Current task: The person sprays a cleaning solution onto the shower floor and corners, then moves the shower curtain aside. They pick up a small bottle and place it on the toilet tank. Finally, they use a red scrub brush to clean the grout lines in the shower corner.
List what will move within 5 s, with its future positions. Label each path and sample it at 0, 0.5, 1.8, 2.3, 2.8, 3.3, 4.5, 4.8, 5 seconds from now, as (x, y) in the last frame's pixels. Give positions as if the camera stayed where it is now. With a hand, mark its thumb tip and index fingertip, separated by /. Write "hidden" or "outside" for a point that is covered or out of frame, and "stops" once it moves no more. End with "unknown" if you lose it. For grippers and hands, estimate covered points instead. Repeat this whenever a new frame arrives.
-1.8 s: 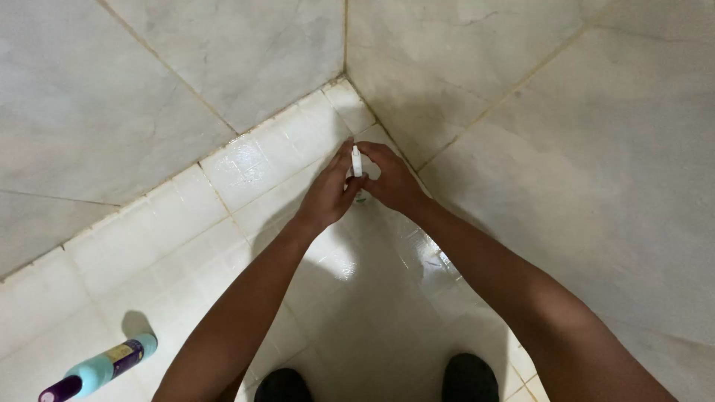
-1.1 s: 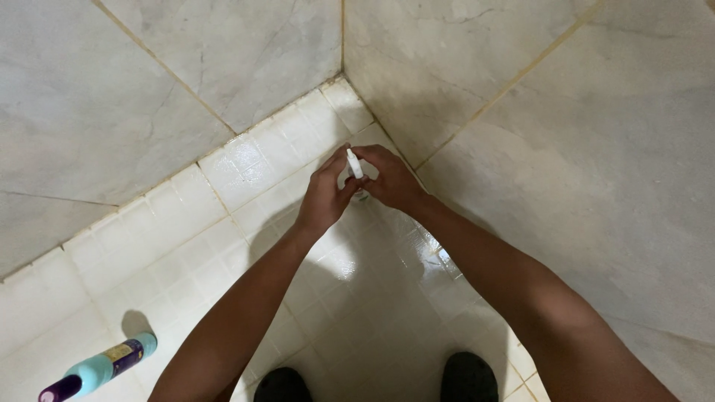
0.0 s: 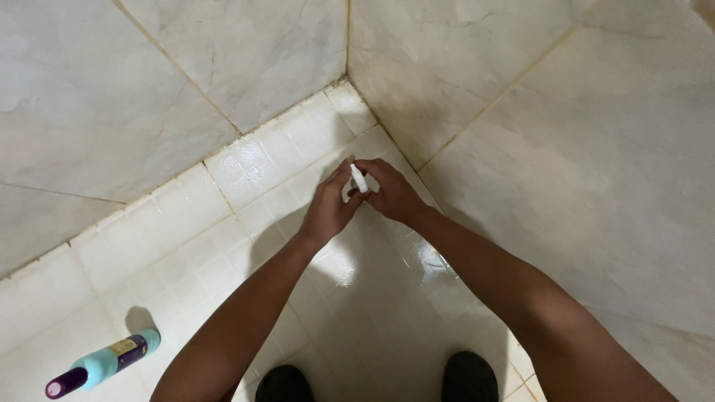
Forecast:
white trigger spray bottle: (360, 183) (361, 183) (351, 175) (340, 172) (332, 177) (329, 175) (337, 195) (332, 186) (323, 184)
left hand: (364, 194)/(357, 159) (365, 193)/(344, 150) (357, 177)/(348, 153) (340, 178)/(337, 168) (338, 181)/(328, 153) (334, 185)/(326, 145) (336, 196)/(329, 163) (332, 183)/(329, 154) (320, 187)/(317, 154)
right hand: (361, 195)/(354, 164) (361, 194)/(353, 161) (355, 182)/(353, 157) (340, 181)/(340, 157) (333, 191)/(333, 163) (333, 185)/(331, 146) (340, 204)/(334, 163) (331, 192)/(333, 155) (322, 194)/(324, 159)

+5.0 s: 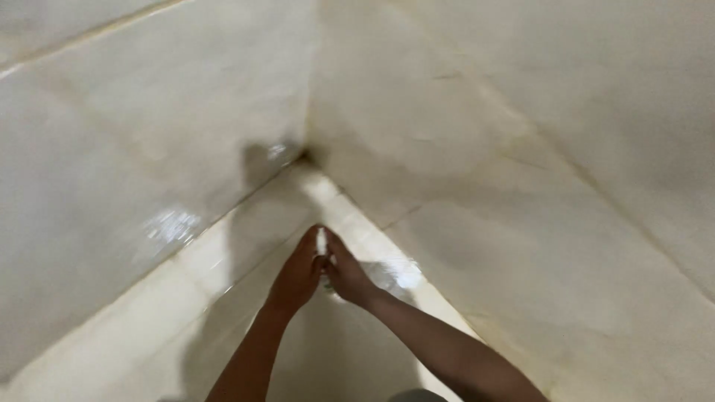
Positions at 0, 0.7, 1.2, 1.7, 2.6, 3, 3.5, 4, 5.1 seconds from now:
white trigger spray bottle: (323, 252) (306, 245) (317, 329) (400, 346) (397, 358) (395, 346) (391, 344) (375, 333) (383, 331)
left hand: (320, 257)/(317, 225) (304, 260)/(305, 216) (322, 345)/(323, 269) (412, 358)/(405, 283) (431, 355)/(418, 289) (443, 365)/(419, 274) (428, 367)/(419, 282) (407, 343)/(394, 275) (416, 337)/(404, 264)
right hand: (321, 261)/(321, 227) (311, 260)/(321, 222) (316, 325)/(329, 274) (400, 340)/(420, 288) (383, 346)/(442, 274) (383, 325)/(398, 265) (377, 328)/(390, 268) (366, 324)/(378, 264) (375, 320)/(386, 264)

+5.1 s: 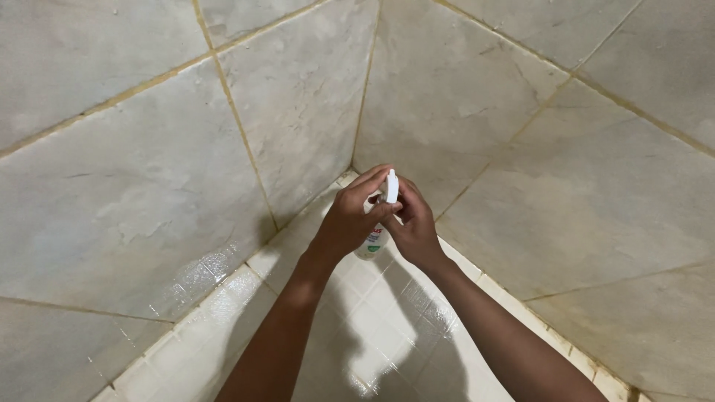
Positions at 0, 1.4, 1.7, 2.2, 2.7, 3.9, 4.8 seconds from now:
left hand: (399, 205)/(391, 169) (403, 215)/(398, 170) (400, 212)/(398, 177) (401, 215)/(399, 185) (396, 215)/(389, 181) stops
right hand: (376, 210)/(382, 175) (380, 215)/(393, 178) (386, 214)/(394, 182) (385, 217)/(394, 188) stops

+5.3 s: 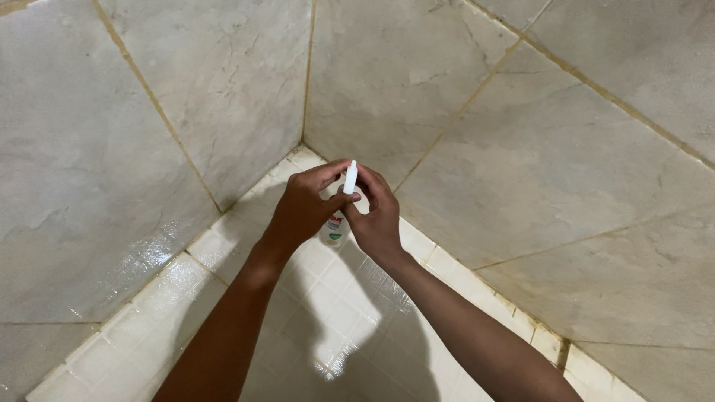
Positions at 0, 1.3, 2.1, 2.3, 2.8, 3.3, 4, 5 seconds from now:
white trigger spray bottle: (341, 204) (337, 211) (347, 197) (345, 205) (337, 221) (337, 223) (342, 196) (337, 219)
left hand: (358, 196)/(352, 160) (354, 199)/(346, 168) (352, 201)/(346, 169) (356, 205)/(347, 175) (352, 206)/(343, 182) stops
right hand: (342, 198)/(352, 163) (338, 204)/(343, 168) (329, 215)/(345, 170) (339, 211)/(347, 173) (332, 215)/(336, 181) (333, 217)/(337, 181) (333, 210)/(345, 175) (339, 214)/(343, 179)

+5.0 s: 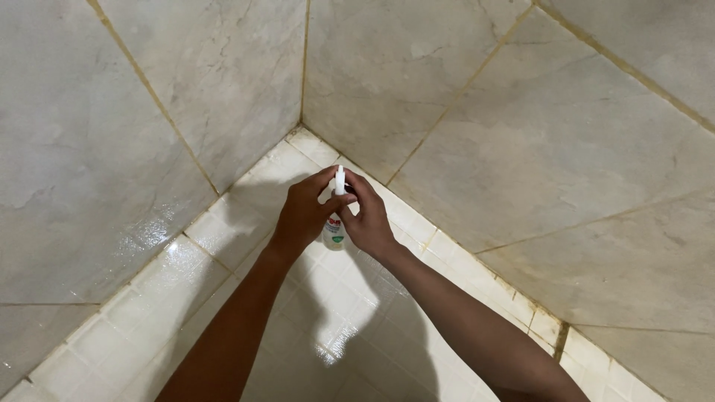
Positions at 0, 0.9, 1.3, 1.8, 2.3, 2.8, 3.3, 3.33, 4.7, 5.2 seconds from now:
white trigger spray bottle: (336, 209) (338, 212) (341, 205) (347, 191) (351, 189) (344, 193) (347, 190) (348, 190) (343, 179) (343, 169)
left hand: (353, 196)/(345, 173) (349, 206)/(341, 179) (351, 203)/(350, 178) (348, 195)/(350, 171) (355, 192)/(351, 173) (355, 201)/(351, 165) (356, 195)/(354, 164) (356, 195)/(354, 164) (347, 181)/(346, 154) (345, 172)/(340, 150)
right hand: (339, 203)/(341, 167) (342, 206)/(342, 175) (344, 203)/(348, 172) (344, 197)/(351, 171) (349, 192)/(358, 170) (348, 200)/(357, 171) (349, 194)/(359, 168) (349, 194)/(358, 167) (343, 187)/(354, 155) (335, 181)/(350, 149)

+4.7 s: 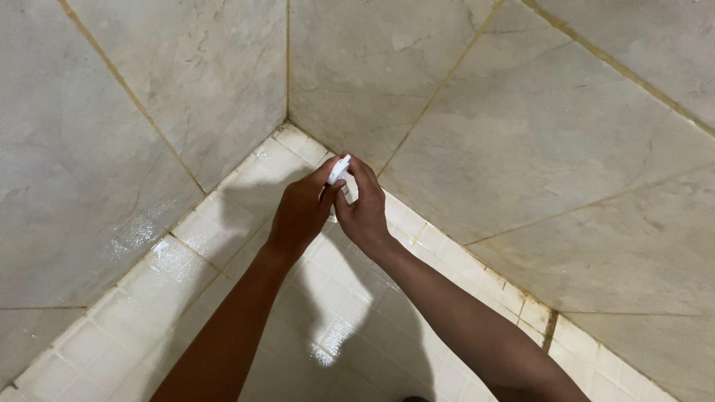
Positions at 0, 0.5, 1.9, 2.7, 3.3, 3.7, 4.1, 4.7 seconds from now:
white trigger spray bottle: (337, 179) (337, 169) (333, 168) (333, 167) (333, 166) (330, 165) (331, 165) (326, 170)
left hand: (341, 181)/(340, 154) (339, 172)/(333, 149) (337, 169)/(329, 147) (335, 170)/(324, 150) (336, 170)/(325, 147) (334, 168)/(324, 146) (333, 168)/(324, 146) (333, 171)/(324, 153)
right hand: (338, 187)/(348, 154) (330, 181)/(344, 148) (331, 173)/(342, 141) (332, 175)/(338, 143) (332, 175)/(337, 143) (330, 176)/(335, 141) (329, 178)/(335, 140) (323, 188)/(332, 150)

